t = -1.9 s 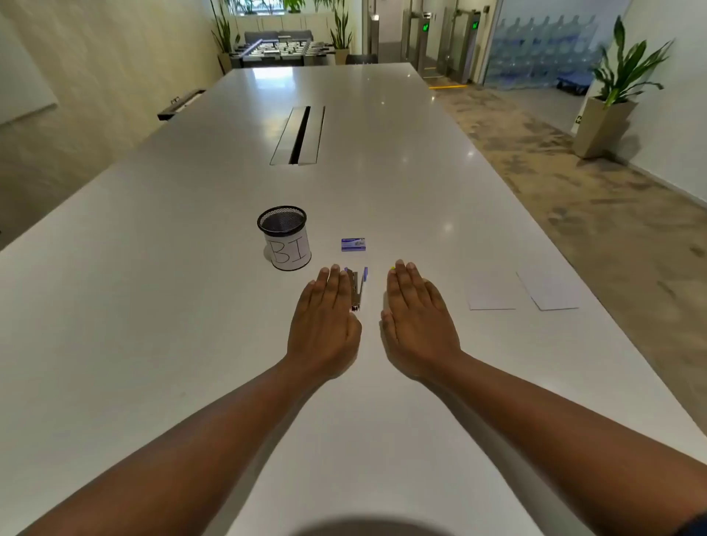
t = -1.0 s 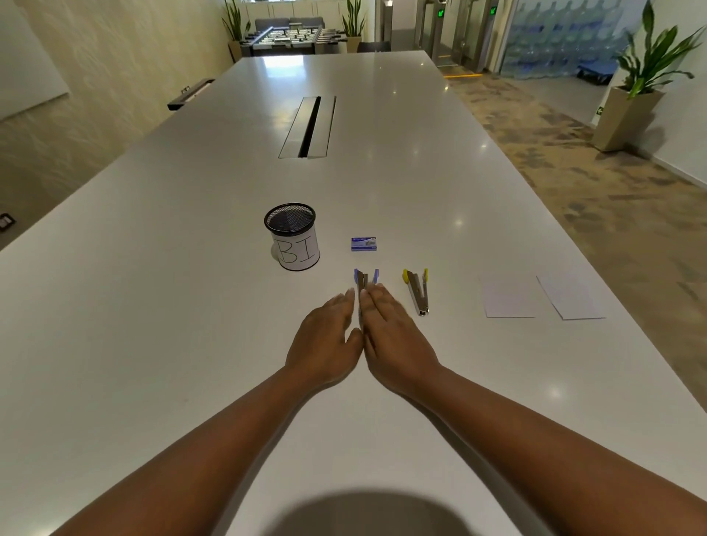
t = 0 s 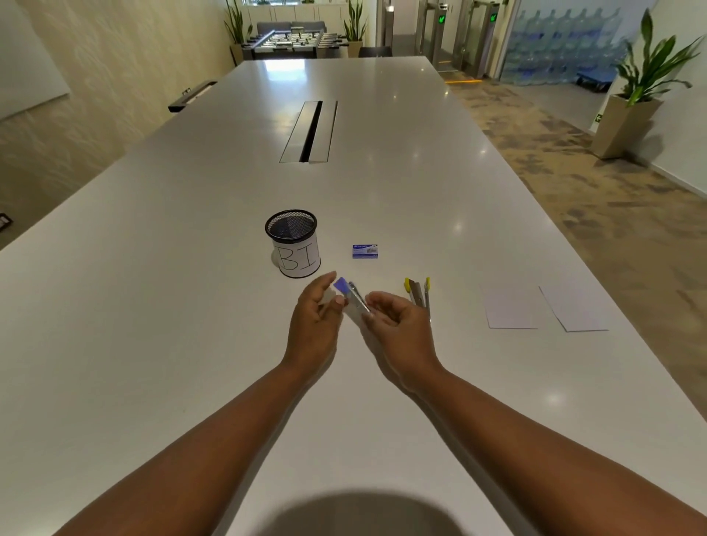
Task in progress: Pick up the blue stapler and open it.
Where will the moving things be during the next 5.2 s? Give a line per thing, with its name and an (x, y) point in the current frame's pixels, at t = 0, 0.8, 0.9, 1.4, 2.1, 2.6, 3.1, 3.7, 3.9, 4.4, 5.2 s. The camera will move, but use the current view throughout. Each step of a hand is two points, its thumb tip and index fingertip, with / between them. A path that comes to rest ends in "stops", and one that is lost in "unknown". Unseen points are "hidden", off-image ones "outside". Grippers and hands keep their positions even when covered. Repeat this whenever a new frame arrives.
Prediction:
blue stapler: (353, 298) (368, 312) (374, 320) (359, 322) (366, 329) (374, 339) (368, 341) stops
left hand: (342, 297)/(338, 275) (351, 293)/(355, 312) (348, 294)/(353, 314) (318, 285)/(331, 291) (332, 282)/(340, 282) (359, 294)/(358, 287) (350, 296)/(356, 288) (355, 294)/(363, 288) (355, 294)/(365, 291) (357, 296)/(366, 301) (363, 293)/(363, 288)
right hand: (364, 314)/(364, 300) (370, 296)/(366, 317) (381, 294)/(376, 314) (376, 303)/(376, 313) (379, 346)/(387, 351) (373, 346)/(381, 339) (370, 336)/(369, 308) (365, 340)/(361, 292) (366, 340)/(361, 293) (364, 340)/(363, 309) (367, 337)/(366, 328)

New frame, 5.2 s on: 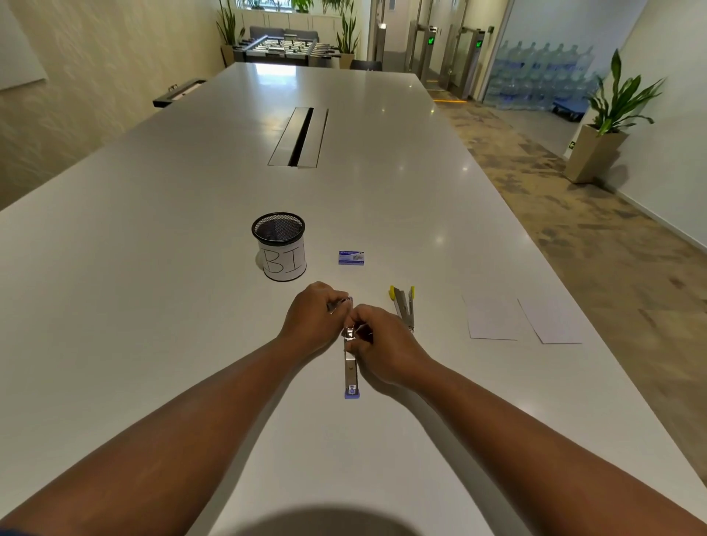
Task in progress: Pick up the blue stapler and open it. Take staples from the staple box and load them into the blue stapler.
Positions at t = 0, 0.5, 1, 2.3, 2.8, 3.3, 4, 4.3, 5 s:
left hand: (348, 300)/(348, 295) (340, 293)/(342, 288) (345, 263)/(343, 249) (357, 261)/(359, 250) stops
right hand: (351, 344)/(350, 334) (366, 313)/(356, 311) (380, 260)/(379, 258) (371, 258)/(369, 254) (376, 255)/(372, 255) (370, 256)/(367, 255) (372, 258)/(372, 258) (373, 258)/(373, 259) (369, 262)/(370, 257)

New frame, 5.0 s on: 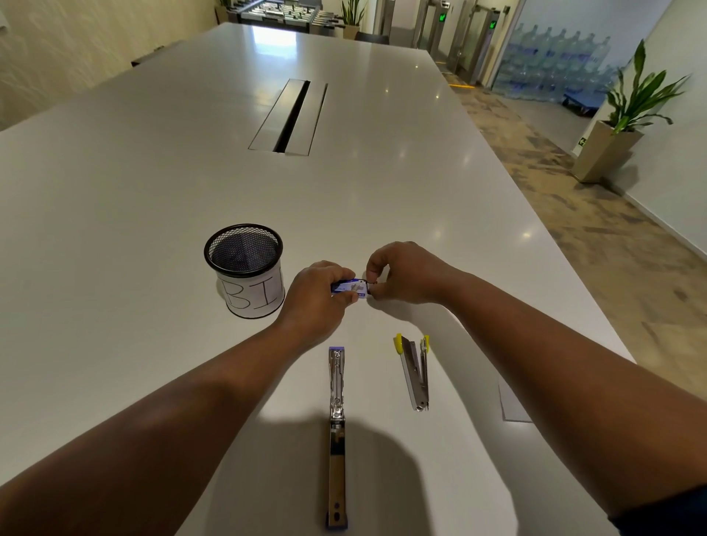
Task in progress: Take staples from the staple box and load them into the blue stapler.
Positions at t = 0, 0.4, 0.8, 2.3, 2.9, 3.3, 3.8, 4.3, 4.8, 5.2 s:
left hand: (353, 291)/(352, 272) (353, 290)/(352, 273) (353, 290)/(351, 271) (351, 290)/(351, 271) (353, 291)/(352, 272) (355, 291)/(354, 272) (354, 291)/(352, 268) (351, 298)/(356, 292) (351, 343)/(354, 337) (328, 359)/(331, 352)
right hand: (368, 294)/(371, 287) (366, 291)/(371, 280) (366, 293)/(370, 285) (389, 287)/(386, 292) (375, 288)/(376, 292) (373, 290)/(372, 292) (375, 320)/(370, 309) (372, 318)/(365, 314) (359, 353)/(349, 349) (340, 403)/(342, 393)

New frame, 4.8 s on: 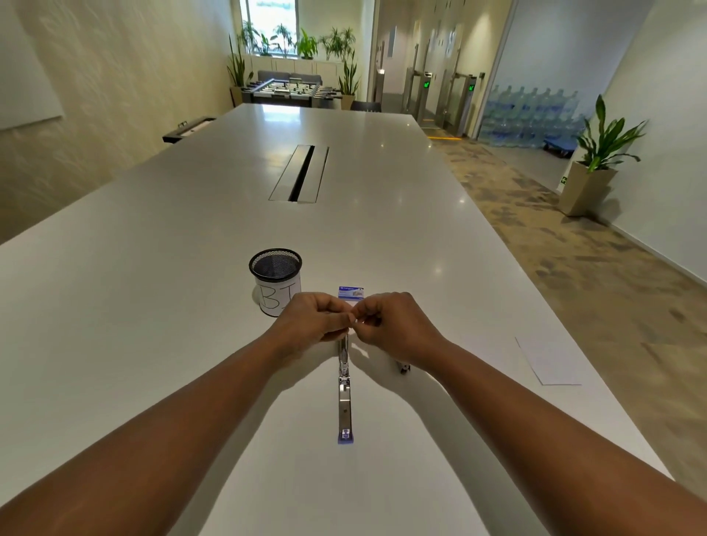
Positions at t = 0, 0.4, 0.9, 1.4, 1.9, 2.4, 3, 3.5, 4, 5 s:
left hand: (352, 320)/(353, 316) (336, 331)/(338, 326) (337, 342)/(340, 335) (341, 350)/(348, 347) (339, 352)/(346, 355) (341, 360)/(340, 340) (337, 347)/(337, 340) (331, 344)/(334, 342) (332, 345)/(334, 342) (342, 341)/(337, 342)
right hand: (357, 325)/(350, 323) (345, 356)/(346, 351) (351, 372)/(345, 374) (352, 373)/(346, 374) (352, 372)/(345, 373) (351, 372)/(345, 374) (351, 372)/(343, 374) (349, 366)/(341, 362) (342, 354)/(335, 361) (342, 378)/(352, 332)

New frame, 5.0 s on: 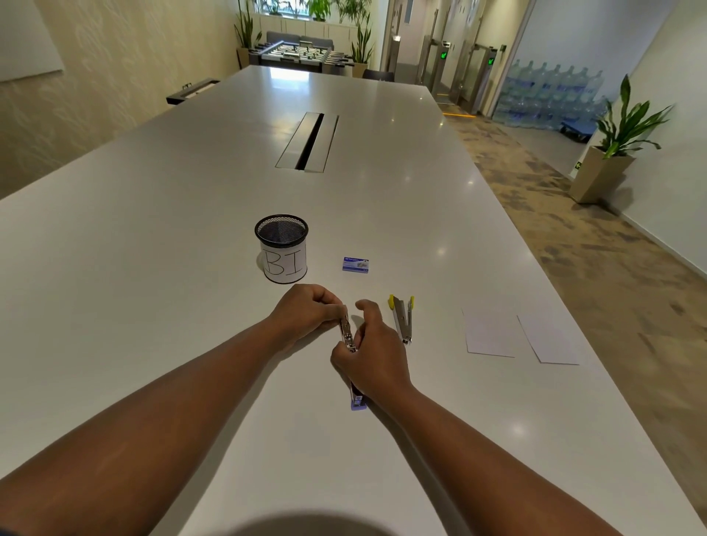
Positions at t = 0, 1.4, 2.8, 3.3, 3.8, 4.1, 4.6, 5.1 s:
blue stapler: (351, 349) (349, 318) (340, 331) (340, 330) (340, 327) (341, 326) (397, 328) (534, 337)
left hand: (345, 310)/(341, 310) (343, 308)/(345, 299) (340, 290)/(336, 319) (338, 289)/(338, 317) (334, 288)/(340, 316) (328, 287)/(341, 313) (353, 302)/(362, 321) (494, 343)/(487, 309)
right hand: (344, 346)/(356, 302) (362, 333)/(355, 324) (329, 330)/(346, 346) (330, 328)/(345, 345) (329, 329)/(344, 341) (331, 330)/(343, 331) (392, 335)/(402, 336) (513, 343)/(526, 344)

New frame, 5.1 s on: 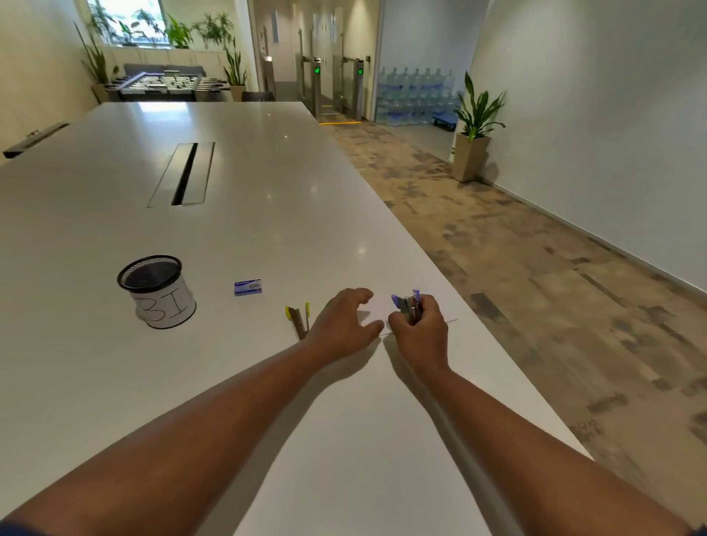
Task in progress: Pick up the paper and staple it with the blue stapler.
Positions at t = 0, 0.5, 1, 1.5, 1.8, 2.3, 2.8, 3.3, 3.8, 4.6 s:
blue stapler: (409, 307) (418, 307) (413, 306) (360, 291) (320, 288) (303, 293) stops
small white paper: (383, 316) (383, 316) (373, 312) (305, 293) (270, 305) (260, 332) stops
left hand: (380, 323)/(371, 295) (392, 330)/(374, 284) (374, 319)/(372, 308) (306, 300)/(306, 294) (276, 306)/(280, 302) (261, 313)/(261, 295) (261, 311)/(251, 304) (266, 311)/(254, 305) (268, 312)/(256, 306) (247, 288)/(249, 312)
right hand: (395, 318)/(404, 316) (407, 317)/(410, 316) (394, 317)/(401, 314) (325, 288)/(324, 292) (287, 302)/(291, 301) (272, 310)/(274, 307) (276, 309)/(268, 309) (271, 308)/(263, 308) (271, 306)/(267, 313) (271, 304)/(269, 313)

